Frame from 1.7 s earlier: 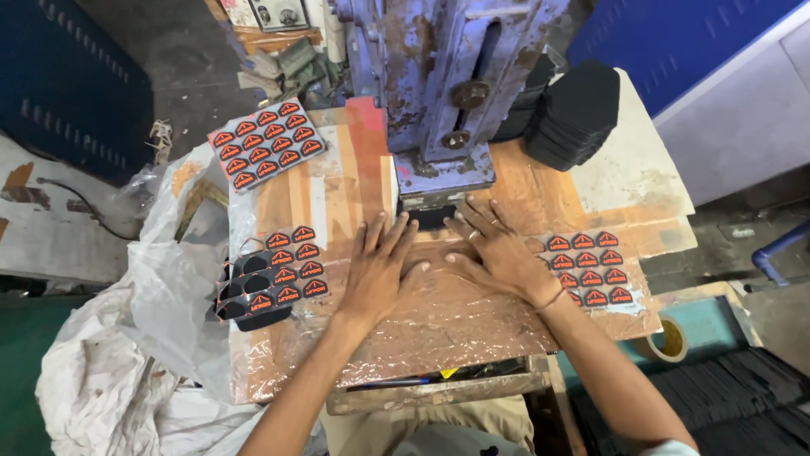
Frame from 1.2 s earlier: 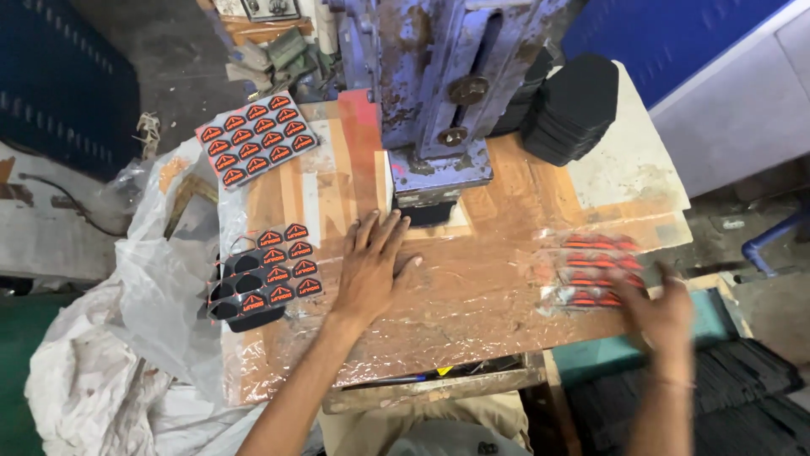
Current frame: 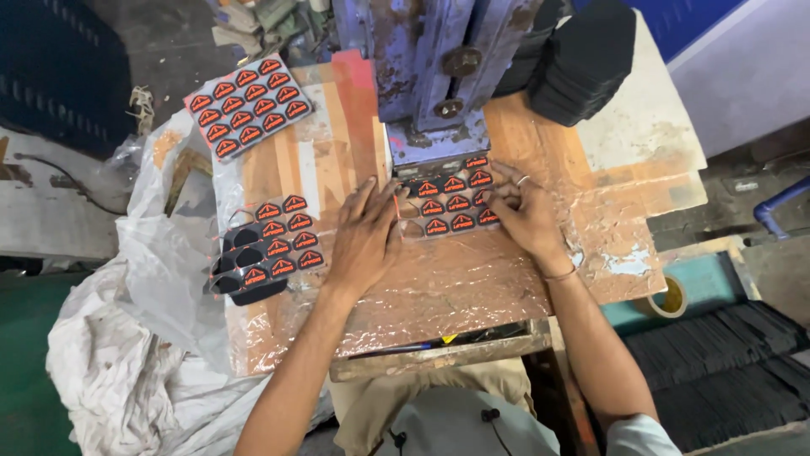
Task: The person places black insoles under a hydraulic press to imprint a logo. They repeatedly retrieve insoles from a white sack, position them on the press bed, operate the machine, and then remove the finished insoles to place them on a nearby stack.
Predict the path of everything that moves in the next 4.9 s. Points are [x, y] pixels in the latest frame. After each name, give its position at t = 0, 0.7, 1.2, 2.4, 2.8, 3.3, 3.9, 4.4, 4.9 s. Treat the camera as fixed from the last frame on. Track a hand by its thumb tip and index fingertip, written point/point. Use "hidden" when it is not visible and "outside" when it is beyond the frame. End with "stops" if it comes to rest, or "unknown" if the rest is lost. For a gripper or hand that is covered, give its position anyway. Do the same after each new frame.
clear sheet of orange logos: [266, 247] [266, 247] [214, 298] [553, 244] [545, 214] [573, 224] stops
clear sheet of orange logos: [445, 200] [449, 202] [440, 205] [440, 205] [440, 205] [447, 198] [342, 278] [281, 275] [281, 275]
black insole piece: [253, 266] [253, 266] [191, 317] [376, 264] [188, 249] hidden hidden hidden hidden
black insole piece: [428, 186] [428, 186] [428, 186] [428, 186] [428, 186] [422, 178] [301, 245] [258, 233] [258, 233]
black insole piece: hidden hidden hidden hidden hidden hidden [608, 42] [427, 195] [426, 182]
left hand: [397, 226]/[402, 187] [400, 226]/[404, 191] [210, 335]/[193, 322] [427, 284]/[424, 253] [219, 245]/[197, 226] [431, 178]/[409, 128] [311, 279]/[297, 233] [375, 232]/[340, 182] [420, 229]/[402, 186]
right hand: [489, 199]/[493, 164] [489, 203]/[493, 168] [496, 266]/[493, 246] [547, 266]/[547, 267] [572, 227]/[574, 213] [620, 194]/[657, 165] [638, 95]/[637, 89] [442, 264]/[449, 209] [444, 226]/[446, 181]

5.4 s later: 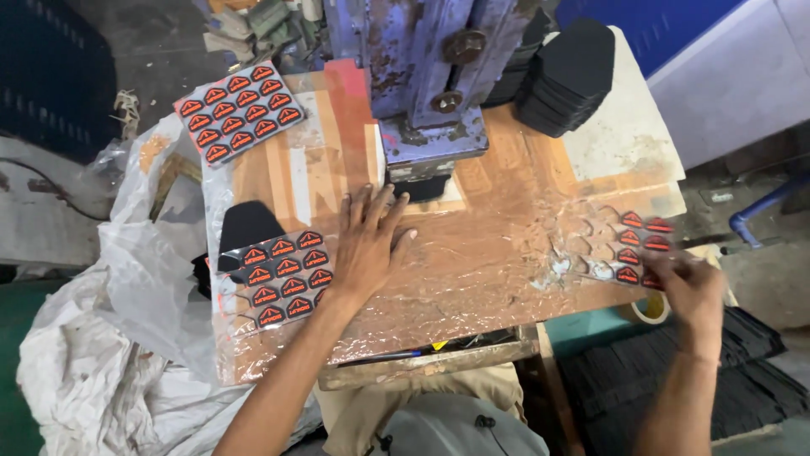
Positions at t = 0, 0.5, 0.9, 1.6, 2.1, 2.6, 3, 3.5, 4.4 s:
clear sheet of orange logos: [616, 247] [410, 228] [415, 213] [419, 211] [413, 203] [413, 203] [413, 203] [413, 203] [370, 245]
clear sheet of orange logos: [275, 281] [275, 281] [275, 281] [275, 281] [244, 313] [400, 280] [443, 316] [514, 233] [563, 240]
black insole piece: [251, 239] [251, 239] [251, 239] [251, 239] [204, 276] [377, 242] [386, 251] hidden hidden
black insole piece: [420, 187] [422, 189] [422, 189] [422, 189] [422, 189] [422, 189] [422, 189] [422, 189] [365, 190]
left hand: [414, 233]/[403, 197] [403, 241]/[400, 197] [396, 235]/[401, 194] [399, 230]/[404, 193] [228, 286]/[190, 270] [383, 239]/[377, 233] [390, 250]/[386, 237] [157, 278]/[108, 273] [372, 232]/[349, 182]
right hand: [655, 259]/[650, 260] [453, 225]/[448, 205] [461, 207]/[461, 176] [459, 202]/[460, 172] [499, 261]/[495, 242] [418, 241]/[415, 229] [478, 306]/[466, 304] [555, 211]/[565, 191] [576, 103]/[593, 81]

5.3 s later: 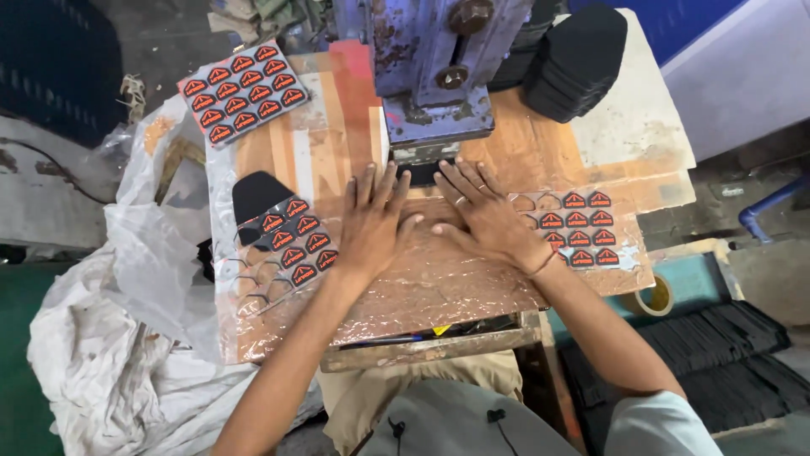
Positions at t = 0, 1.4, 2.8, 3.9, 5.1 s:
clear sheet of orange logos: [276, 257] [276, 257] [291, 255] [386, 305] [552, 249]
clear sheet of orange logos: [566, 229] [438, 190] [440, 185] stops
black insole piece: [265, 209] [265, 209] [273, 211] [386, 243] hidden
left hand: [419, 217]/[404, 173] [406, 224]/[403, 183] [305, 228]/[254, 197] [392, 231]/[380, 229] [418, 175]/[374, 118]
right hand: [435, 229]/[440, 174] [472, 187]/[471, 164] [504, 218]/[508, 195] [442, 301]/[437, 294] [589, 216]/[598, 199]

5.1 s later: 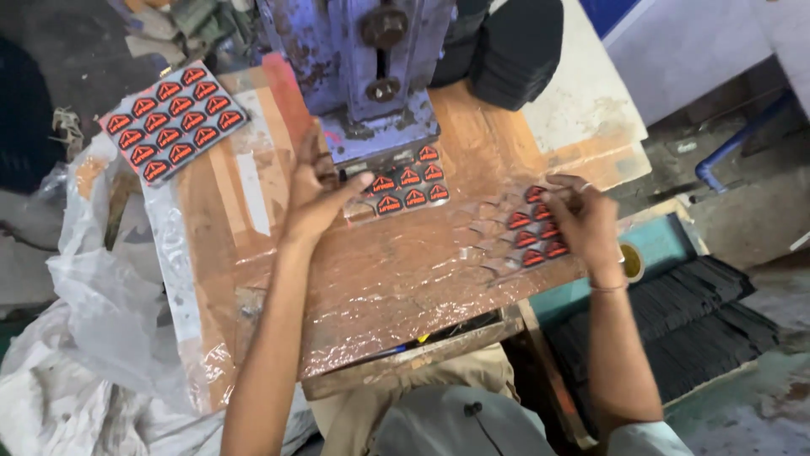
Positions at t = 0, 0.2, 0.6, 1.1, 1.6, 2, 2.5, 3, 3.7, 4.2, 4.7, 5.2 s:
clear sheet of orange logos: [513, 234] [529, 224] [529, 224] [529, 224] [529, 224] [529, 224] [563, 237] [371, 190] [369, 184] [367, 179] [372, 188] [372, 188]
clear sheet of orange logos: [399, 181] [397, 178] [293, 284] [232, 267] [223, 283] [223, 283] [223, 283] [223, 283] [223, 283] [223, 283] [203, 338] [386, 268]
black insole piece: [380, 177] [377, 174] [253, 264] [222, 264] [191, 264] [191, 264] [191, 264] [191, 264] [191, 264] [191, 264] [146, 327] [373, 265]
black insole piece: hidden hidden [516, 23] [398, 207] [374, 179] stops
left hand: [369, 177]/[315, 122] [377, 170]/[352, 128] [269, 285]/[261, 274] [265, 243]/[204, 216] [374, 224]/[354, 184] [375, 223]/[359, 187] [371, 228]/[358, 189] [367, 228]/[355, 188] [363, 221]/[355, 184] [365, 222]/[355, 184] [179, 336]/[150, 325] [350, 229]/[339, 224]
right hand: [545, 195]/[553, 177] [564, 139]/[589, 115] [517, 57]/[525, 44] [419, 300]/[423, 241] [407, 213]/[400, 173] [403, 218]/[401, 182] [602, 237]/[602, 229] [425, 189]/[416, 156] [416, 185]/[416, 155] [418, 182]/[416, 153] [452, 267]/[445, 237] [392, 235]/[375, 225]

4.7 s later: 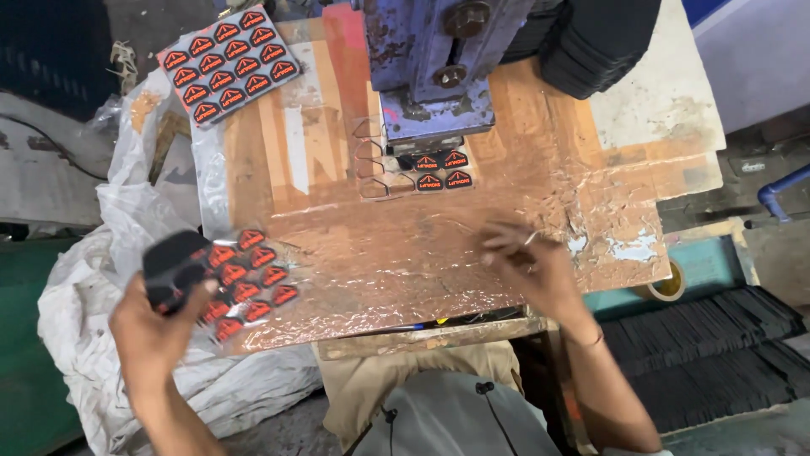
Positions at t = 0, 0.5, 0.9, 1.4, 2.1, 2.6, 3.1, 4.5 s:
clear sheet of orange logos: [414, 162] [414, 162] [414, 162] [414, 162] [417, 160] [302, 233] [222, 227] [264, 249]
clear sheet of orange logos: [232, 289] [420, 250] [481, 361] [542, 204] [580, 220] stops
black insole piece: [180, 270] [408, 244] [417, 249] [169, 216] [161, 217] stops
black insole piece: [423, 160] [423, 160] [423, 160] [423, 160] [413, 147] [278, 201] [198, 192] [249, 216]
black insole piece: hidden hidden hidden hidden [617, 17] [539, 136] [418, 149] [423, 149]
left hand: [210, 284]/[183, 269] [390, 205]/[378, 198] [428, 235]/[415, 227] [207, 216]/[189, 200] [421, 153]/[401, 98] [294, 231]/[263, 213] [318, 194]/[282, 152] [414, 202]/[400, 157]
right hand: [488, 259]/[485, 227] [432, 217]/[416, 205] [512, 323]/[504, 319] [580, 199]/[603, 171] [608, 76]/[659, 18] [561, 213]/[553, 196] [428, 206]/[439, 147] [541, 219]/[609, 174]

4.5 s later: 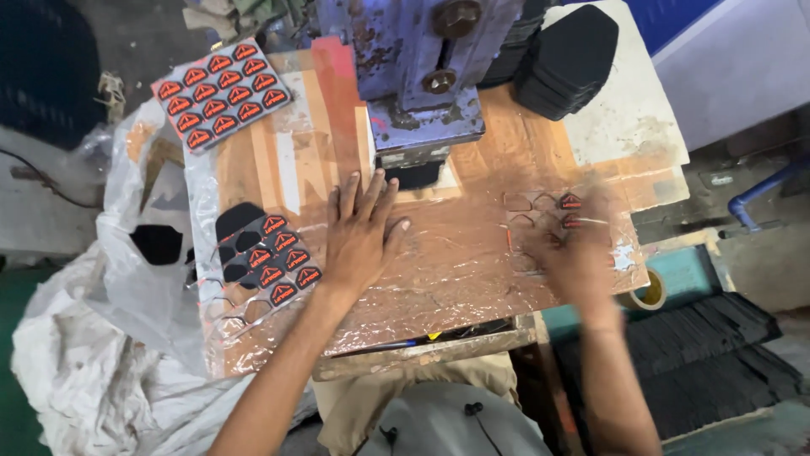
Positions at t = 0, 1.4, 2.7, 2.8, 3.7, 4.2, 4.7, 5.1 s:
clear sheet of orange logos: [262, 276] [262, 276] [393, 273] [390, 278] [497, 230] [517, 223] [551, 232] [551, 232]
clear sheet of orange logos: [559, 232] [428, 166] [425, 167] [425, 167] [425, 167] [425, 167] [387, 201] [256, 253]
black insole piece: [244, 242] [244, 242] [383, 237] [387, 237] [211, 245] hidden hidden hidden
black insole piece: [414, 174] [414, 176] [414, 176] [414, 176] [414, 176] [384, 185] [353, 193] [224, 250]
black insole piece: hidden hidden hidden hidden hidden hidden [592, 44] [445, 226]
left hand: [407, 224]/[392, 182] [400, 220]/[392, 182] [376, 256]/[333, 217] [368, 235]/[347, 196] [228, 245]/[212, 223] [402, 178]/[382, 170] [373, 219]/[342, 165] [245, 264]/[205, 250]
right hand: [528, 236]/[588, 191] [464, 163]/[470, 134] [423, 248]/[418, 232] [428, 239]/[420, 230] [541, 222]/[548, 205] [556, 211]/[554, 194] [582, 91]/[607, 53] [479, 277]/[463, 256]

